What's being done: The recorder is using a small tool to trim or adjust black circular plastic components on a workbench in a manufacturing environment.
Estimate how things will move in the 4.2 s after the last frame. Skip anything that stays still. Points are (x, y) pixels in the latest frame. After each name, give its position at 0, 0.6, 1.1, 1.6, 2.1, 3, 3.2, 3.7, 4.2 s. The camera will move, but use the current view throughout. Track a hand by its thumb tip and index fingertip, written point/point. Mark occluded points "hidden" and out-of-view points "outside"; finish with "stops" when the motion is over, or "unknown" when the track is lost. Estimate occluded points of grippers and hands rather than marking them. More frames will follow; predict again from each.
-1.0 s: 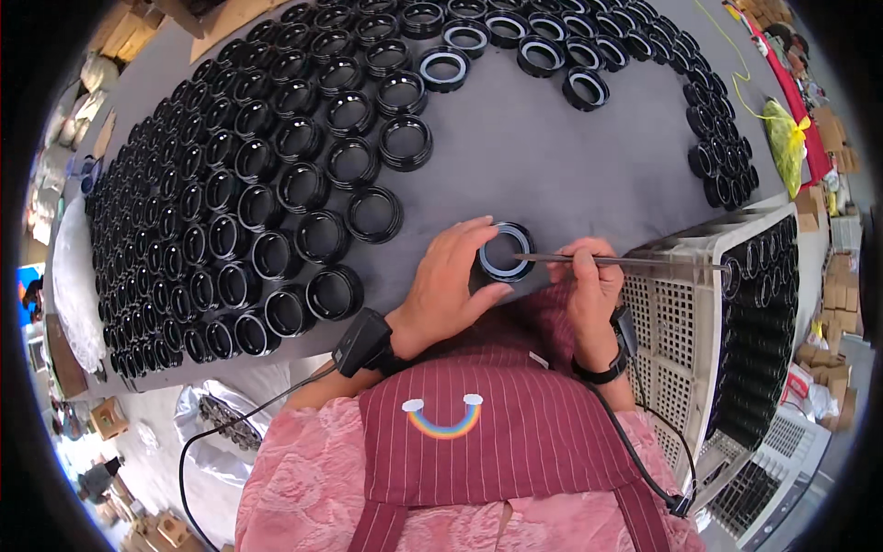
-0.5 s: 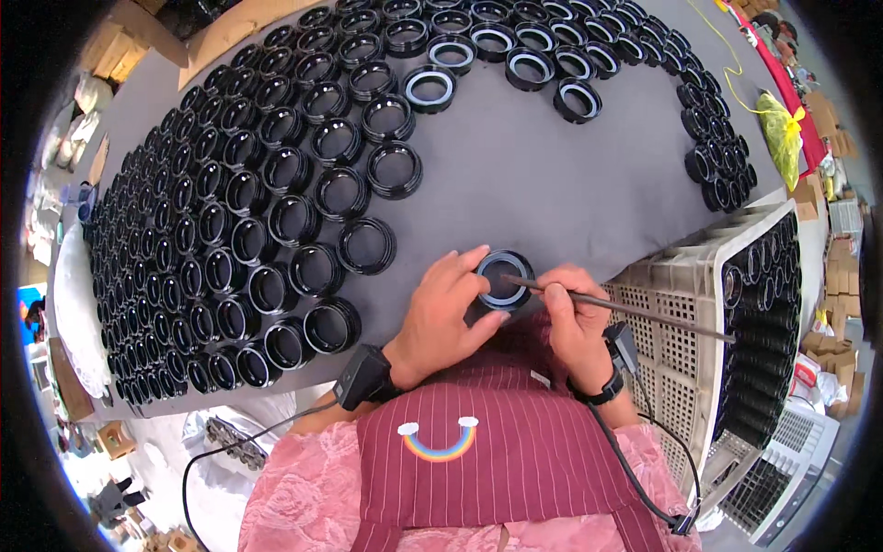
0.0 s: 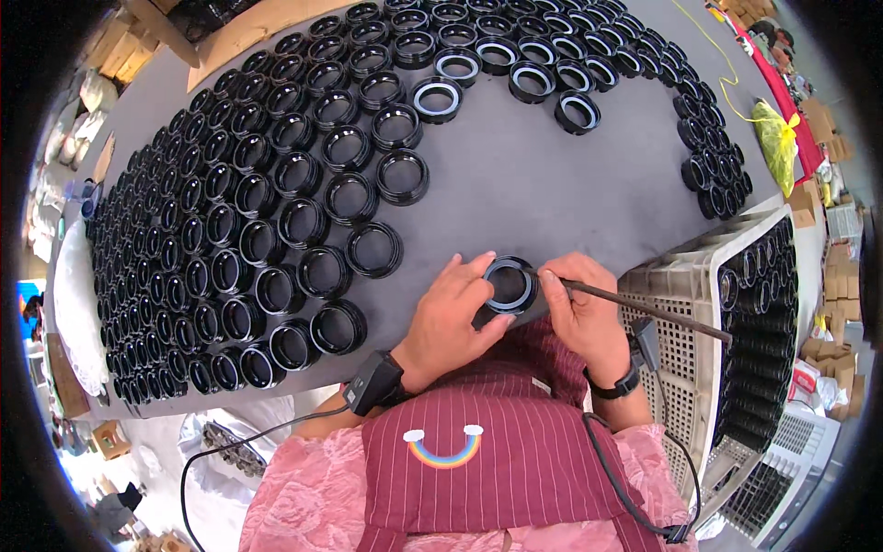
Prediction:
long thin metal tool: (632, 304) (603, 307) (639, 309) (643, 341) (648, 317) (631, 305) (618, 354) (619, 286) (648, 351)
black plastic ring: (508, 284) (501, 283) (484, 272) (648, 188) stops
black plastic ring: (577, 112) (577, 112) (577, 112) (566, 182) (546, 274) (530, 300) (530, 300) (533, 294) (619, 207)
left hand: (505, 319)/(490, 296) (504, 316)/(491, 268) (498, 290)/(468, 232) (616, 157)/(613, 109) (523, 296)/(524, 270) (518, 321)/(513, 263) (519, 323)/(513, 263) (519, 320)/(514, 260) (603, 224)/(601, 172)
right hand: (542, 275)/(548, 277) (521, 284)/(521, 284) (594, 287)/(581, 287) (593, 328)/(583, 332) (604, 289)/(594, 280) (555, 303)/(554, 303) (551, 295)/(552, 291) (557, 294)/(546, 302) (594, 341)/(587, 349)

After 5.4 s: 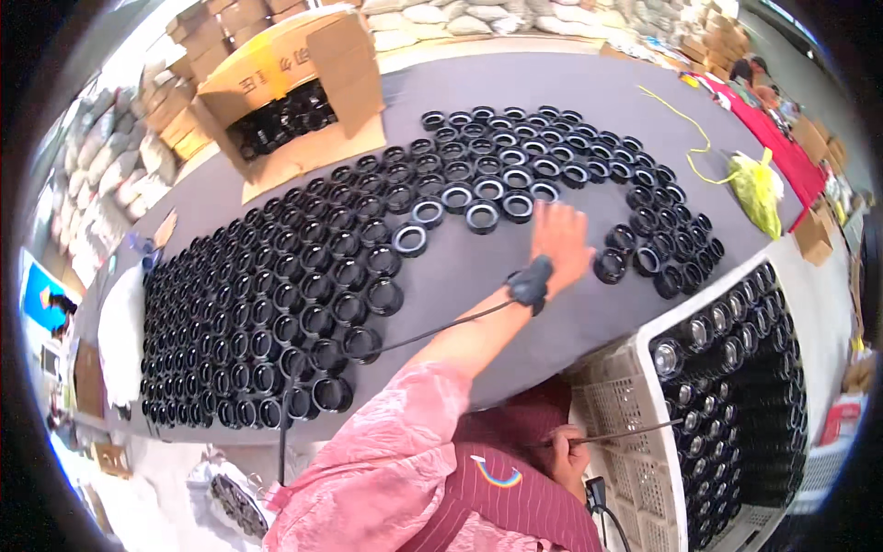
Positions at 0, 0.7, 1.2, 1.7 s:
long thin metal tool: (611, 436) (612, 437) (571, 404) (555, 415)
black plastic ring: (410, 240) (471, 302) (481, 377) (479, 373)
left hand: (594, 256)/(586, 215) (471, 319)/(473, 275) (484, 405)/(472, 346) (485, 397)/(477, 345)
right hand: (558, 436)/(553, 441) (540, 414)/(533, 417) (507, 386)/(501, 380) (497, 376)/(495, 368)

